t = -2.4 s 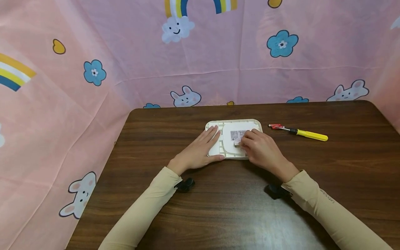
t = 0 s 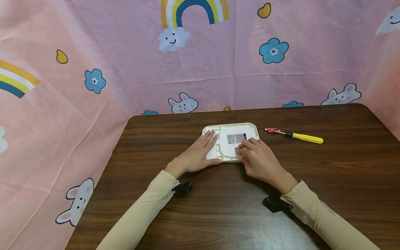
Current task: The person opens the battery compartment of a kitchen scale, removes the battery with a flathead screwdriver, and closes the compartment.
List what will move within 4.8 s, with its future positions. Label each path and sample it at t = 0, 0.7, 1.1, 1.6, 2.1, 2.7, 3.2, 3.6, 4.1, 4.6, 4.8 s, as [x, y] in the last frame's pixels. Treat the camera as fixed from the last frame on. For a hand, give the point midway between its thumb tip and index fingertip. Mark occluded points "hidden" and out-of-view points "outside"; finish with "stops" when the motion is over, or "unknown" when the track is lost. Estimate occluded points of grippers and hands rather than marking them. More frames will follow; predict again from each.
white digital kitchen scale: [231, 142] [230, 143] [231, 143] [231, 143] [231, 143] [231, 142] [231, 142] [231, 143] [231, 149] stops
right hand: [231, 156] [231, 156] [231, 155] [232, 155] [232, 155] [232, 156] [232, 155] [231, 154] [237, 142] [241, 141] [246, 143]

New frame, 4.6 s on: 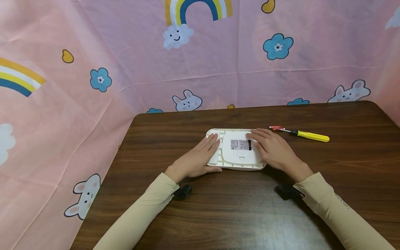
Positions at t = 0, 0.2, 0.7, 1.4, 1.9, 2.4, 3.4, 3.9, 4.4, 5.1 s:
white digital kitchen scale: [236, 149] [237, 149] [237, 149] [241, 143] [241, 143] [239, 144] [238, 149] stops
left hand: [215, 154] [215, 154] [214, 149] [209, 134] [209, 138] [212, 145] [214, 146] [212, 146] [208, 146] [211, 149]
right hand: [245, 139] [250, 140] [251, 145] [257, 146] [256, 143] [256, 139] [253, 139] [254, 140] [255, 157] [251, 148]

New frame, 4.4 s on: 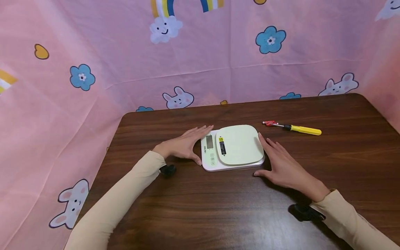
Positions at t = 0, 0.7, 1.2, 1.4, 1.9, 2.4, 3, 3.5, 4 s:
left hand: [202, 145] [204, 148] [207, 152] [206, 153] [196, 152] [202, 154] [208, 157] stops
right hand: [250, 154] [246, 145] [246, 137] [244, 134] [244, 147] [237, 151] [236, 141] stops

